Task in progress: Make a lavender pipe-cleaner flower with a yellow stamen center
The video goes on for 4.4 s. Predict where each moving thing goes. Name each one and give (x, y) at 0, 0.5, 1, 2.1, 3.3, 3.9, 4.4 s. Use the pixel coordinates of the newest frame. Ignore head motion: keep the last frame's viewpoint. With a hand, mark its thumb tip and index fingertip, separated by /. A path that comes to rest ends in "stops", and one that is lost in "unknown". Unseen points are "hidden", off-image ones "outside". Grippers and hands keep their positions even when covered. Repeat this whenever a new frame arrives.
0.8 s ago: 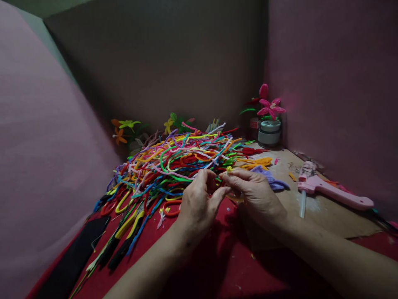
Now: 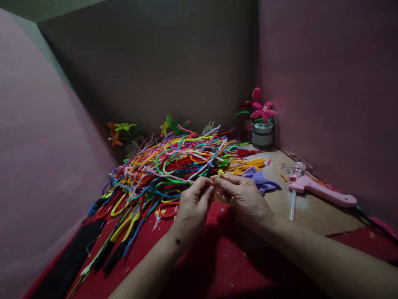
yellowish tape roll: (223, 194) (219, 200) (219, 201) (217, 200) (218, 199) (219, 204) (218, 201)
wire stem with yellow stamen: (217, 177) (212, 184) (212, 184) (209, 185) (211, 184) (210, 190) (209, 183)
left hand: (215, 188)/(216, 193) (211, 191)/(210, 196) (213, 192)/(213, 197) (211, 193)/(209, 195) (212, 196)/(207, 200) (208, 195)/(210, 205) (206, 189)/(207, 195)
right hand: (216, 180)/(213, 184) (212, 187)/(210, 189) (213, 187)/(214, 192) (212, 188)/(211, 192) (214, 185)/(214, 190) (212, 191)/(209, 193) (213, 184)/(208, 191)

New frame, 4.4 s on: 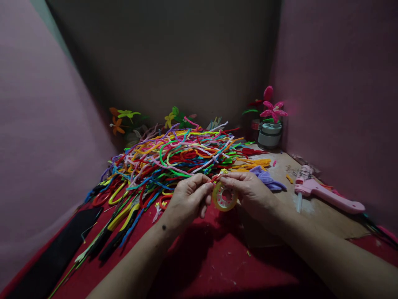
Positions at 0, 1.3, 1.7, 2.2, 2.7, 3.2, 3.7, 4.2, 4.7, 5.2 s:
yellowish tape roll: (225, 196) (226, 199) (229, 206) (228, 198) (234, 210) (230, 202) (226, 203) (226, 202) (227, 211) (228, 199)
wire stem with yellow stamen: (216, 178) (218, 179) (218, 182) (217, 179) (216, 186) (217, 179) (218, 184) (216, 183) (217, 188) (217, 184)
left hand: (213, 183)/(213, 190) (216, 186)/(217, 192) (213, 187)/(216, 195) (215, 187)/(216, 194) (213, 193)/(214, 205) (216, 187)/(214, 197) (213, 188)/(215, 199) (217, 188)/(216, 194) (214, 191)/(213, 202) (219, 190)/(215, 190)
right hand: (221, 179)/(215, 186) (219, 182)/(219, 190) (220, 184)/(210, 177) (220, 182)/(218, 185) (219, 193)/(214, 190) (218, 183)/(214, 181) (219, 189)/(212, 183) (219, 185)/(215, 185) (217, 194)/(212, 192) (220, 184)/(218, 183)

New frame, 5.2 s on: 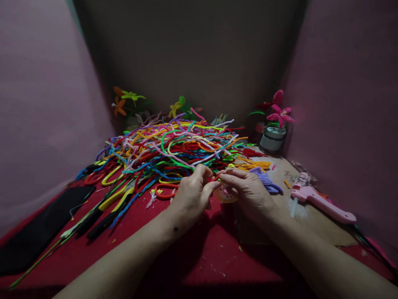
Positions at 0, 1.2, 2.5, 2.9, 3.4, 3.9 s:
left hand: (219, 184)/(215, 184) (218, 182)/(214, 190) (214, 177)/(217, 191) (218, 177)/(221, 192) (220, 177)/(213, 188) (217, 178)/(211, 189)

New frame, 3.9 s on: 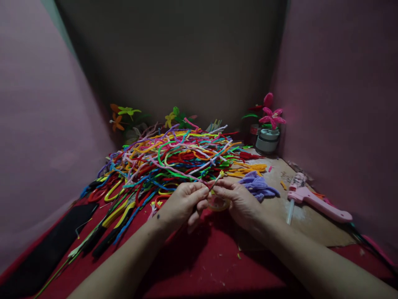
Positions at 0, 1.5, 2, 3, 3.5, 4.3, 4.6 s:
wire stem with yellow stamen: (212, 185) (211, 211) (209, 209) (209, 204) stops
orange and yellow handled scissors: (164, 198) (178, 201) (161, 207) (193, 225) stops
left hand: (211, 189)/(206, 200) (176, 198)/(172, 201) (169, 207)/(159, 210) (196, 235)/(186, 240) (195, 233)/(187, 238) stops
right hand: (214, 187)/(211, 185) (216, 194)/(216, 193) (218, 193)/(213, 191) (220, 196)/(217, 187) (220, 200)/(215, 186) (219, 193)/(219, 198) (218, 194)/(218, 194)

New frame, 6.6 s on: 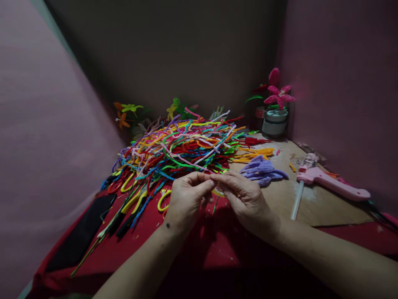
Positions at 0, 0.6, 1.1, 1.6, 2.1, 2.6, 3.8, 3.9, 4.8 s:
yellowish tape roll: (220, 191) (224, 180) (241, 184) (241, 212) (245, 202) stops
wire stem with yellow stamen: (217, 195) (216, 178) (221, 189) (221, 186) (224, 180) (232, 182) (223, 183) (221, 182) (214, 184)
left hand: (216, 180)/(214, 184) (218, 182)/(218, 186) (219, 190)/(218, 194) (213, 197)/(217, 199) (215, 196)/(221, 194) (227, 197)/(223, 187) (224, 186)/(228, 194) (222, 185)/(226, 192) (215, 182)/(221, 189)
right hand: (223, 186)/(208, 179) (229, 185)/(217, 169) (254, 192)/(243, 178) (261, 228)/(237, 218) (246, 190)/(237, 178) (240, 171)/(237, 168) (227, 177)/(228, 179) (227, 177)/(227, 178) (218, 172)/(222, 177)

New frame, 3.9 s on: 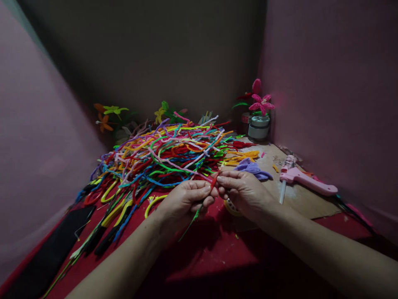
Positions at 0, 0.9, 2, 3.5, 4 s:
wire stem with yellow stamen: (211, 186) (205, 188) (205, 183) (214, 157) (212, 157)
left hand: (213, 189)/(217, 196) (205, 186)/(211, 193) (204, 191)/(203, 197) (220, 159)/(220, 160) (217, 164)/(215, 165)
right hand: (217, 181)/(217, 181) (208, 176)/(212, 181) (248, 149)/(245, 146) (261, 166)/(250, 168) (254, 168)/(246, 166)

